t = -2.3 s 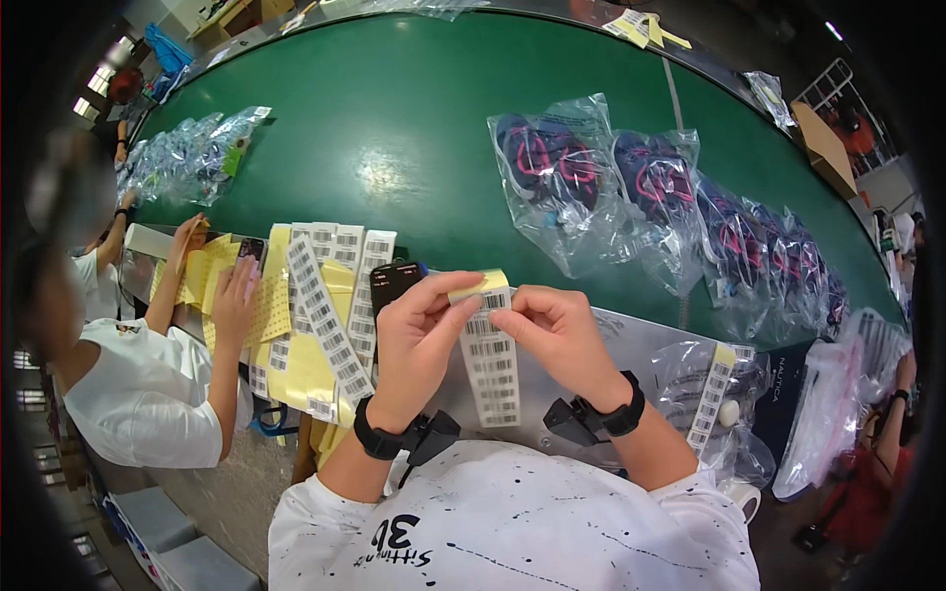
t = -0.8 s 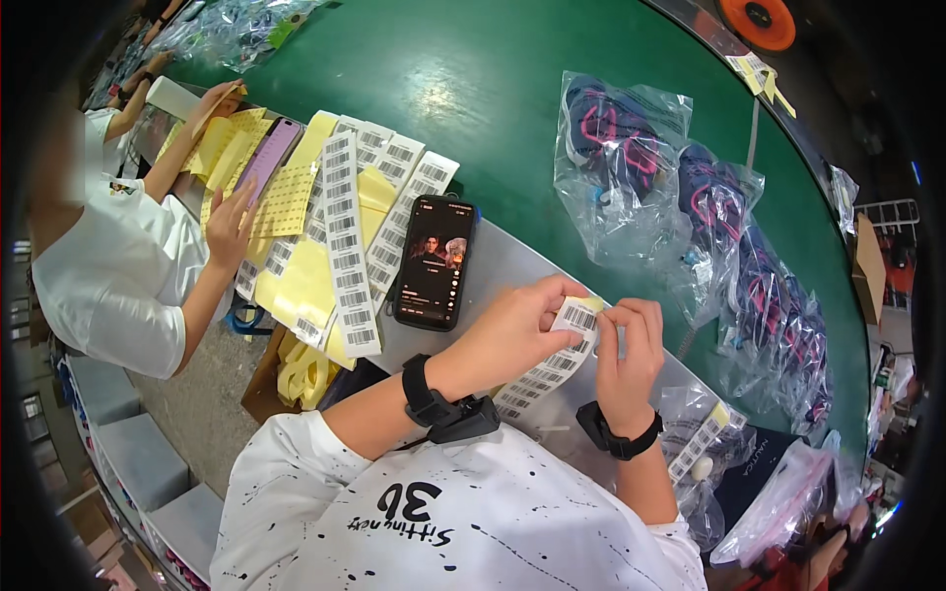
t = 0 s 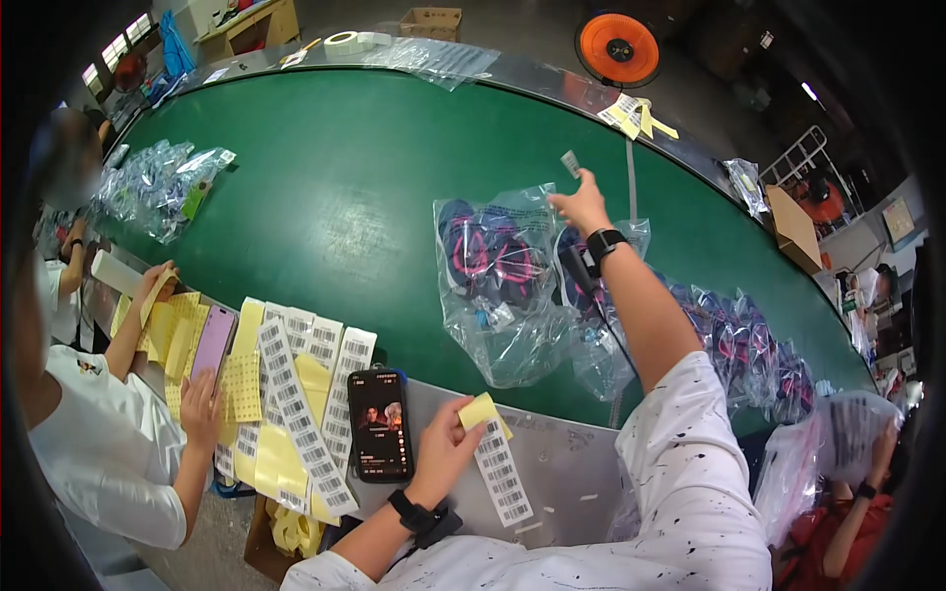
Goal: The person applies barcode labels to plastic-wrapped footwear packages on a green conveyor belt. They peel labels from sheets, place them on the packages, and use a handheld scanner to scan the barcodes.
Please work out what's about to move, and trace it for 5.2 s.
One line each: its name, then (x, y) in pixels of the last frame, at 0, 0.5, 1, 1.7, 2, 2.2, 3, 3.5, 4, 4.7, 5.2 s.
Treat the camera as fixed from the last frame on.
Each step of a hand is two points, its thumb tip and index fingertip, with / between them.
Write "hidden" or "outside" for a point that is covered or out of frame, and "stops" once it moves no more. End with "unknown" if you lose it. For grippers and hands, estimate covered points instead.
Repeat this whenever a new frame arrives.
barcode label strip with yellow backing: (498, 462) (496, 461) (496, 463) (488, 453) (497, 479) (509, 486) (497, 468) (503, 463) (503, 464) (505, 459) (489, 455)
bagged navy and pink sandals: (594, 307) (594, 307) (594, 307) (540, 262) (447, 231) stops
bagged navy and pink sandals: (643, 334) (643, 334) (643, 334) (643, 334) (643, 334) (643, 334) (643, 334) (643, 334) (643, 334) (643, 334) (538, 280)
small white barcode label: (571, 163) (569, 176) (549, 194) (454, 160) stops
small white barcode label: hidden hidden hidden hidden hidden (521, 462) (551, 337) (604, 186) (585, 189) (535, 192) (535, 192)
left hand: (484, 428)/(474, 401) (480, 431)/(472, 403) (479, 434)/(470, 404) (471, 425)/(472, 404) (494, 441)/(498, 426) (517, 449)/(522, 437) (505, 429)/(501, 405) (494, 428)/(492, 407) (493, 434)/(492, 411) (487, 435)/(483, 401) (480, 431)/(482, 405)
right hand: (558, 200)/(585, 174) (574, 181)/(579, 180) (558, 195)/(560, 177) (535, 309)/(561, 262) (540, 409)/(537, 392) (540, 442)/(541, 435) (592, 296)/(589, 277) (566, 208)/(595, 195) (585, 197)/(590, 196) (611, 202)/(620, 183) (576, 277)/(588, 246)

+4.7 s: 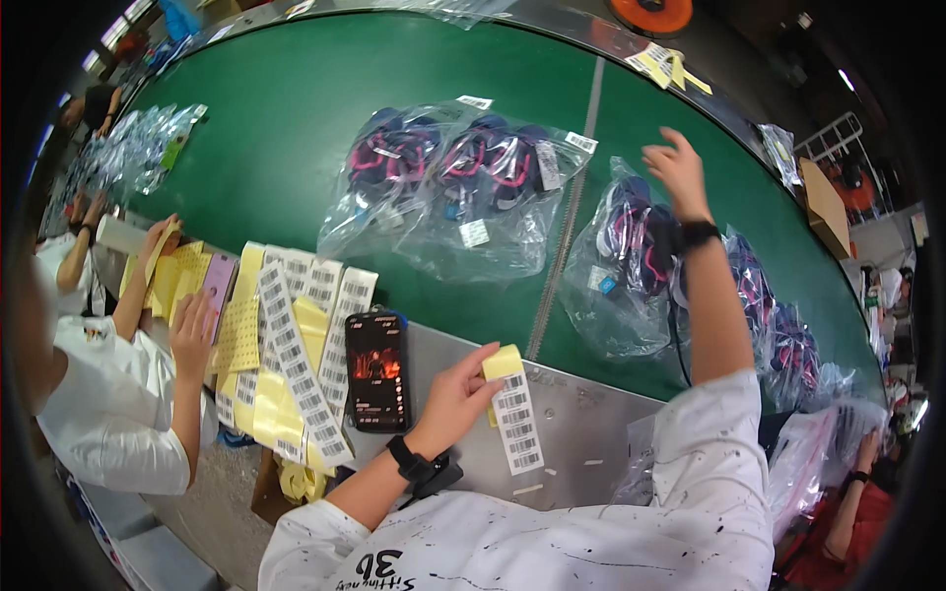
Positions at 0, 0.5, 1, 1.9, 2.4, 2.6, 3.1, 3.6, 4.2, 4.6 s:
barcode label strip with yellow backing: (513, 412) (496, 409) (496, 431) (498, 431) (507, 424) (511, 423) (509, 424) (513, 426) (517, 423) (533, 421)
bagged navy and pink sandals: (628, 259) (562, 230) (547, 218) stops
bagged navy and pink sandals: (746, 295) (746, 295) (746, 295) (746, 295) (746, 295) (746, 295) (746, 295) (746, 295) (688, 288) (646, 280)
small white barcode label: hidden hidden hidden (518, 411) (684, 231) (674, 200) (631, 207) (614, 212) (627, 227) (627, 227)
left hand: (497, 386)/(496, 349) (489, 383)/(493, 355) (498, 403)/(505, 387) (500, 412)/(506, 385) (502, 401)/(498, 370) (507, 401)/(504, 370) (501, 395)/(498, 370) (503, 397)/(502, 371) (510, 408)/(515, 384) (522, 406)/(526, 378)
right hand: (645, 156)/(656, 137) (603, 229)/(618, 198) (528, 395)/(528, 387) (530, 409)/(534, 405) (614, 230)/(635, 220) (609, 219)/(644, 201) (611, 202)/(613, 206) (593, 209)/(596, 213) (663, 269)/(678, 250) (612, 249)/(624, 231)

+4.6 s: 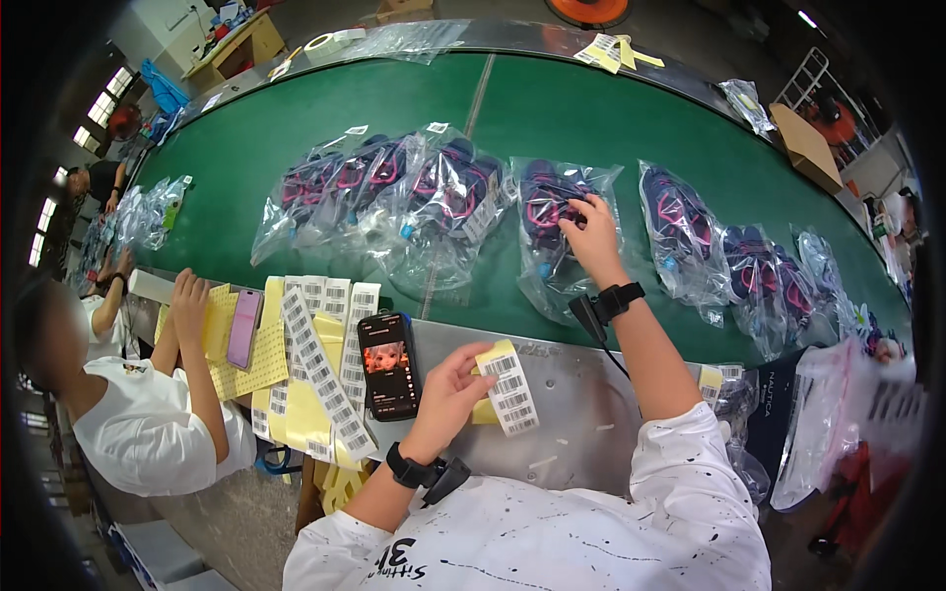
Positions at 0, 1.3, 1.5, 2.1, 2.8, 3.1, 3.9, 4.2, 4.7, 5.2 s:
bagged navy and pink sandals: (562, 229) (406, 213) stops
bagged navy and pink sandals: (683, 233) (683, 233) (683, 233) (683, 233) (683, 233) (683, 233) (597, 222) (533, 226) (497, 208) (497, 208)
small white barcode label: hidden (486, 367) (499, 363) (570, 138) (558, 154) (552, 167) (465, 145) stops
small white barcode label: hidden hidden hidden hidden hidden hidden hidden hidden (498, 364) (535, 300)
right hand: (562, 222)/(571, 203) (527, 366)/(531, 362) (531, 362)/(537, 359) (579, 168)/(606, 142) (593, 157)/(597, 157) (580, 169)/(584, 170) (632, 216)/(639, 202) (570, 229)/(573, 207) (520, 356)/(520, 350) (560, 292)/(561, 298)

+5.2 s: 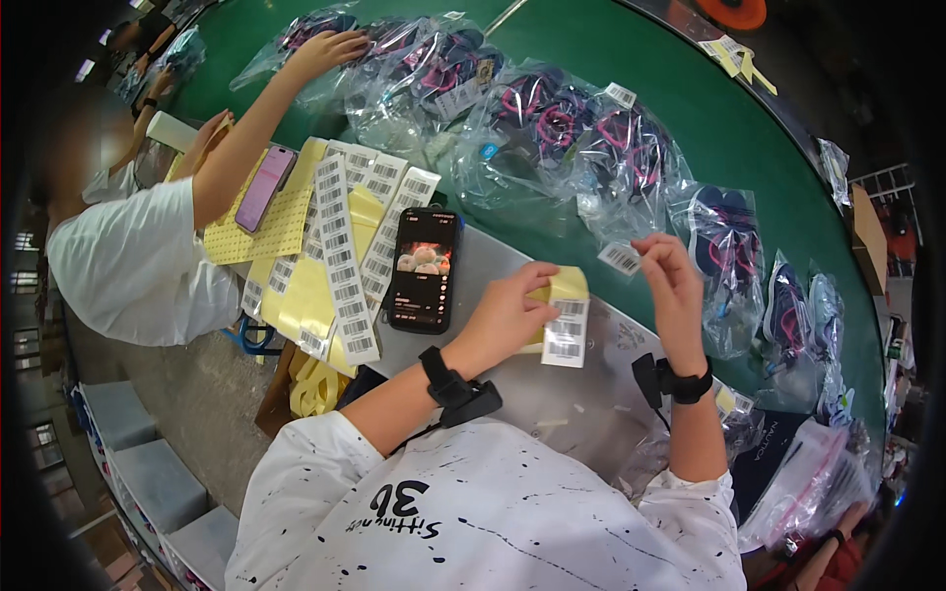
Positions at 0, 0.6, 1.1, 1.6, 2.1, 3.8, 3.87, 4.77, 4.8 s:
barcode label strip with yellow backing: (563, 318) (537, 341) (539, 345) (538, 344) (542, 346) (555, 328) (556, 323) (534, 328) (535, 329)
small white barcode label: (619, 257) (694, 169) (668, 151) (664, 158) (646, 157) hidden hidden hidden hidden
small white barcode label: hidden hidden hidden hidden hidden (562, 321) (595, 315) (717, 148) (719, 150)
left hand: (552, 315)/(554, 275) (536, 310)/(540, 290) (538, 313)/(543, 293) (534, 314)/(540, 295) (538, 313)/(543, 292) (553, 329)/(558, 284) (549, 325)/(551, 282) (514, 311)/(518, 282) (514, 311)/(518, 282)
right hand: (648, 260)/(646, 267) (706, 178)/(702, 177) (668, 211)/(681, 167) (676, 166)/(677, 170) (650, 164)/(668, 172) (592, 322)/(598, 319) (602, 322)/(607, 320) (678, 174)/(698, 162) (685, 171)/(702, 162)

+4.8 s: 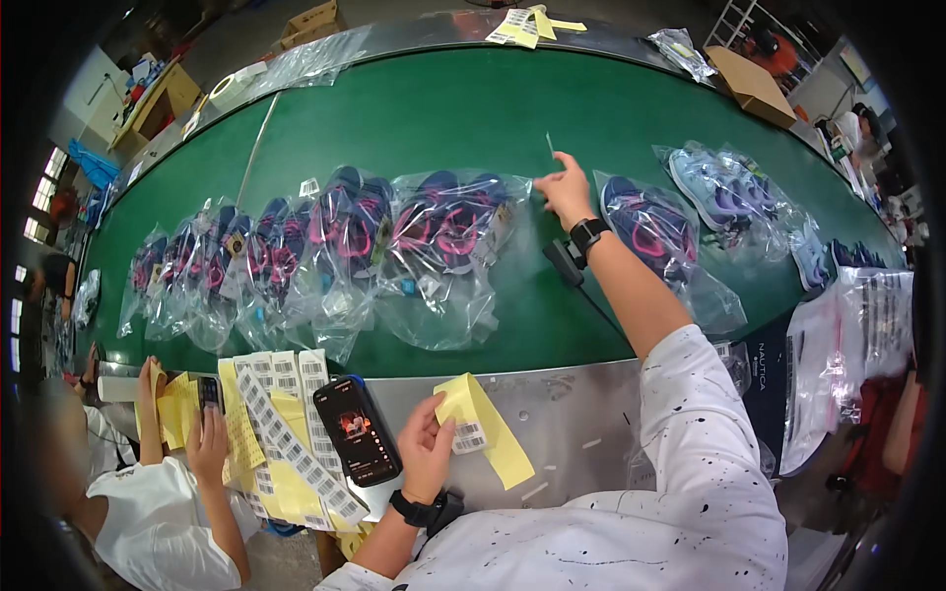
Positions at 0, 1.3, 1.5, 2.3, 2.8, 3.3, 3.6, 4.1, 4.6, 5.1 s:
barcode label strip with yellow backing: (477, 426) (486, 420) (481, 415) (467, 430) (471, 441) (476, 436) (477, 430) (475, 437) (483, 436) (489, 404)
bagged navy and pink sandals: (658, 239) (624, 241) (598, 241) (461, 252) stops
small white barcode label: (550, 143) (491, 188) (491, 188) hidden hidden hidden hidden hidden hidden hidden
small white barcode label: hidden hidden hidden hidden hidden (474, 439) (590, 245) (568, 161) (543, 192) (462, 238)
left hand: (451, 422)/(441, 395) (456, 412)/(435, 379) (454, 411)/(441, 381) (470, 422)/(470, 407) (469, 423)/(470, 409) (485, 436)/(472, 398) (467, 421)/(452, 392) (462, 426)/(450, 399) (461, 426)/(450, 398) (495, 442)/(483, 387)
right hand: (538, 182)/(550, 159) (647, 215)/(663, 194) (608, 247)/(630, 208) (500, 408)/(498, 398) (493, 422)/(492, 412) (508, 425)/(512, 425) (563, 254)/(585, 241) (546, 196)/(572, 170) (552, 191)/(555, 191) (577, 187)/(583, 157)

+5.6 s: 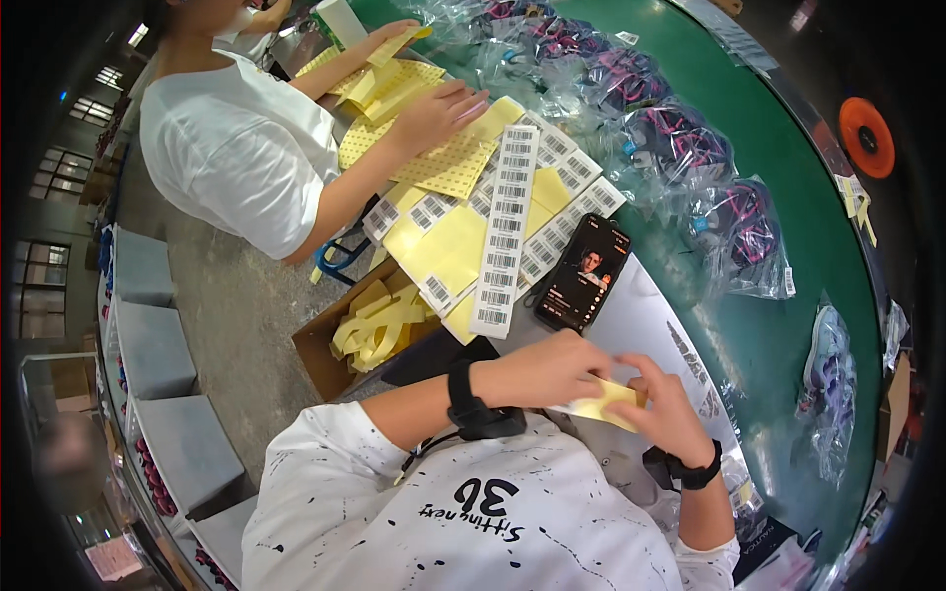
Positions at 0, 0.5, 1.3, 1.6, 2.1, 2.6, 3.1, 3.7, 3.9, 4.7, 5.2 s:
barcode label strip with yellow backing: (603, 403) (581, 362) (632, 315) stops
short barcode label strip: (387, 219) (387, 219) hidden hidden (383, 209) (368, 211) (371, 208) (394, 210) (398, 202) (391, 207) (389, 206)
left hand: (596, 389)/(595, 378) (535, 355)/(513, 362) (350, 224)/(339, 207) (361, 213)/(353, 203) (379, 223)/(366, 203) (362, 207)/(355, 204) (364, 192)/(368, 204) (391, 203)/(400, 191) (394, 192)/(404, 181) (390, 194)/(401, 186) (387, 196)/(396, 189)
right hand: (615, 403)/(621, 382) (625, 347)/(638, 347) (550, 286)/(558, 274) (489, 281)/(497, 275) (475, 297)/(481, 291) (419, 288)/(420, 281) (389, 269)/(393, 265) (414, 203)/(425, 185) (418, 199)/(423, 181) (414, 190)/(412, 199) (409, 193)/(416, 200)

